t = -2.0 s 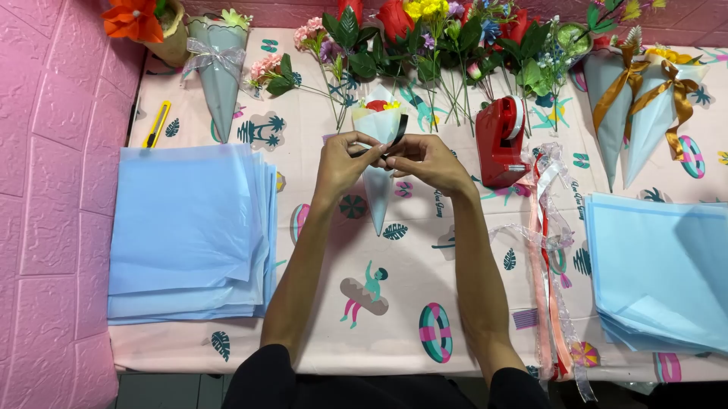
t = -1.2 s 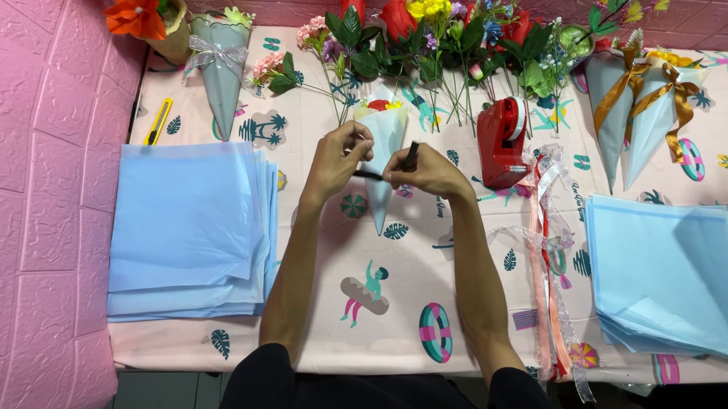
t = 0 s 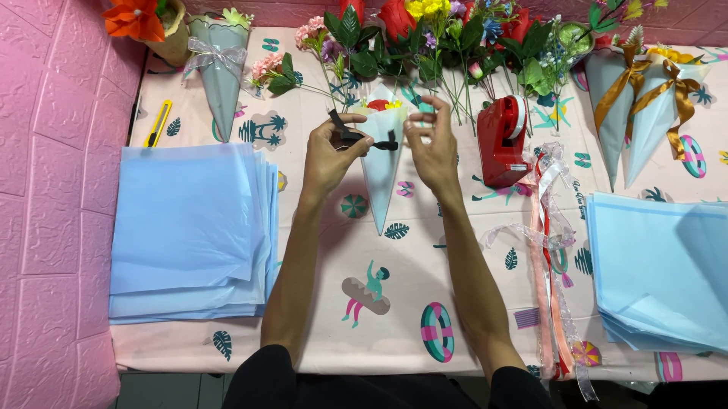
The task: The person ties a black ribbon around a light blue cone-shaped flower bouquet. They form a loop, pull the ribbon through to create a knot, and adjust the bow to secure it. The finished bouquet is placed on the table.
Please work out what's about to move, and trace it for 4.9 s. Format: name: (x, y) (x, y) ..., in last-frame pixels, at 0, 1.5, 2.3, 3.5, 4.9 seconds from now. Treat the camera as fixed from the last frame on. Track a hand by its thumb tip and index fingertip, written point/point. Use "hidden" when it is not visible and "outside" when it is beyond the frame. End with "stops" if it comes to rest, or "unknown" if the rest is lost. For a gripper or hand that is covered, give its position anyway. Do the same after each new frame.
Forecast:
black ribbon: (362, 140) (377, 144) (383, 141) (385, 150) (388, 156)
left hand: (370, 142)/(365, 120) (372, 144)/(354, 94) (371, 139)/(346, 117) (393, 156)/(391, 142) (392, 165)/(391, 148)
right hand: (408, 123)/(424, 98) (383, 153)/(385, 147) (390, 137)/(388, 133) (393, 148)/(396, 132) (395, 149)/(393, 143)

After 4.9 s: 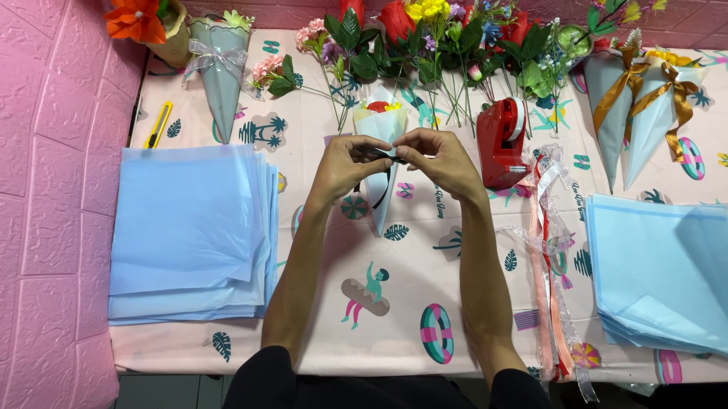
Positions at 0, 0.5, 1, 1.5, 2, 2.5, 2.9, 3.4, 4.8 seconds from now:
left hand: (392, 166)/(391, 149) (387, 161)/(385, 149) (381, 154)/(380, 145) (386, 152)/(382, 142) (387, 152)/(388, 153) (371, 146)/(372, 150) (380, 150)/(371, 128) (391, 169)/(389, 159) (389, 150)/(386, 144)
right hand: (395, 150)/(393, 144) (401, 144)/(400, 148) (390, 155)/(394, 125) (392, 153)/(394, 126) (386, 161)/(384, 150) (384, 165)/(385, 160) (392, 154)/(394, 144) (390, 146)/(396, 141) (394, 146)/(392, 146)

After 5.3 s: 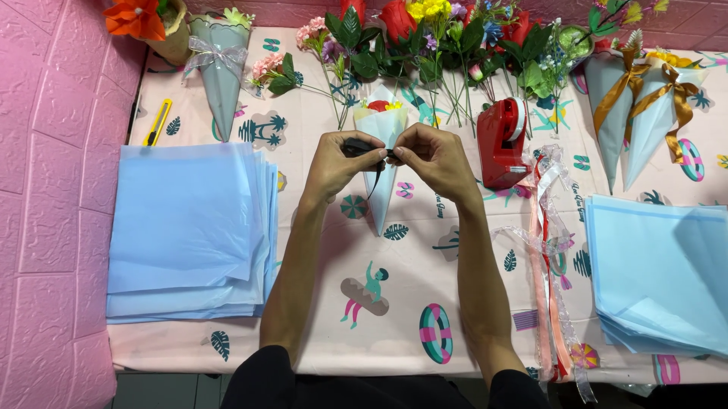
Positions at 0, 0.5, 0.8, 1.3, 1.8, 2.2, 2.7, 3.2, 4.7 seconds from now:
left hand: (388, 154)/(385, 145) (382, 148)/(379, 141) (386, 150)/(385, 147) (387, 150)/(384, 142) (379, 153)/(386, 143) (366, 145)/(370, 143) (386, 145)/(386, 135) (391, 152)/(387, 148) (387, 145)/(388, 139)
right hand: (394, 150)/(392, 147) (394, 157)/(398, 124) (404, 145)/(411, 114) (387, 152)/(391, 124) (398, 146)/(399, 141) (389, 170)/(390, 164) (389, 156)/(396, 145) (392, 152)/(392, 145) (389, 159)/(398, 139)

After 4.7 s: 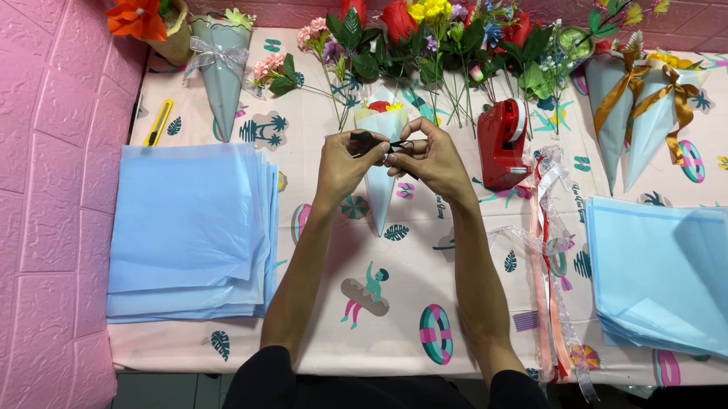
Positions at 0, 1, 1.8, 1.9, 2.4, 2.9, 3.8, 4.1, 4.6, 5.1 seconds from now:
left hand: (388, 145)/(389, 139) (387, 146)/(379, 132) (387, 152)/(387, 151) (386, 154)/(386, 153) (391, 159)/(388, 136) (385, 148)/(386, 144) (382, 162)/(370, 115) (386, 167)/(377, 124) (388, 162)/(375, 119) (384, 158)/(374, 124)
right hand: (390, 159)/(399, 139) (386, 154)/(387, 127) (390, 143)/(388, 141) (390, 145)/(388, 143) (390, 151)/(389, 150) (392, 148)/(390, 150) (389, 163)/(389, 129) (393, 147)/(393, 141) (396, 149)/(398, 135) (398, 144)/(401, 138)

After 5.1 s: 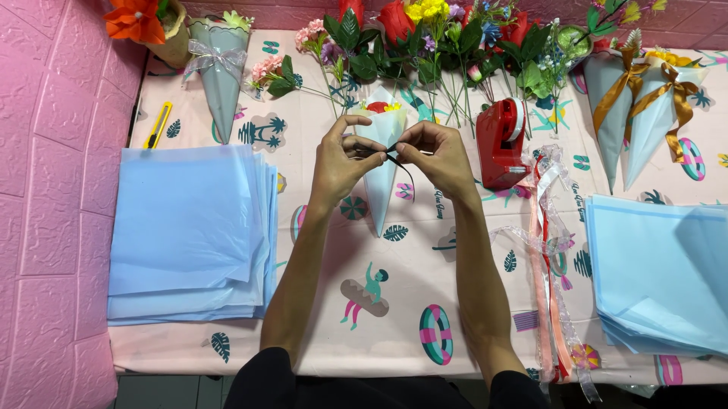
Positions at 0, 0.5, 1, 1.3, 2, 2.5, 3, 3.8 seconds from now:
left hand: (381, 159)/(371, 125) (381, 162)/(374, 125) (383, 163)/(383, 144) (387, 161)/(388, 160) (391, 168)/(388, 159) (384, 163)/(383, 144) (379, 145)/(380, 150) (384, 165)/(378, 136)
right hand: (395, 145)/(398, 140) (391, 158)/(389, 151) (398, 156)/(396, 151) (394, 154)/(396, 149) (393, 156)/(394, 156) (392, 157)/(389, 143) (396, 161)/(393, 144) (390, 156)/(391, 154)

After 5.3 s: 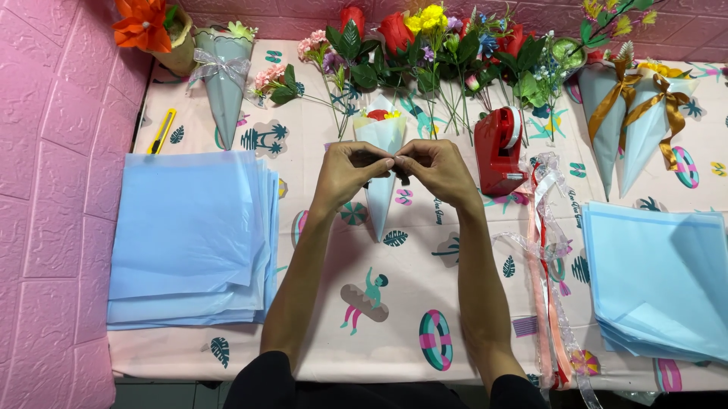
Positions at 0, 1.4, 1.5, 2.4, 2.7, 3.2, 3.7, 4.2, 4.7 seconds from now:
black ribbon: (395, 165) (395, 160) (392, 161) (392, 160) (389, 150) (391, 146) (393, 155) (401, 170) (403, 173)
left hand: (393, 162)/(393, 155) (389, 165)/(384, 136) (388, 166)/(382, 136) (389, 171)/(386, 141) (380, 155)/(379, 133) (389, 159)/(388, 136) (389, 154)/(379, 136) (394, 172)/(384, 145) (398, 174)/(390, 149)
right hand: (394, 160)/(391, 162) (399, 155)/(396, 158) (402, 150)/(396, 144) (403, 142)/(396, 131) (397, 156)/(395, 145) (392, 173)/(393, 134) (396, 161)/(395, 150) (397, 155)/(396, 156) (397, 153)/(396, 155)

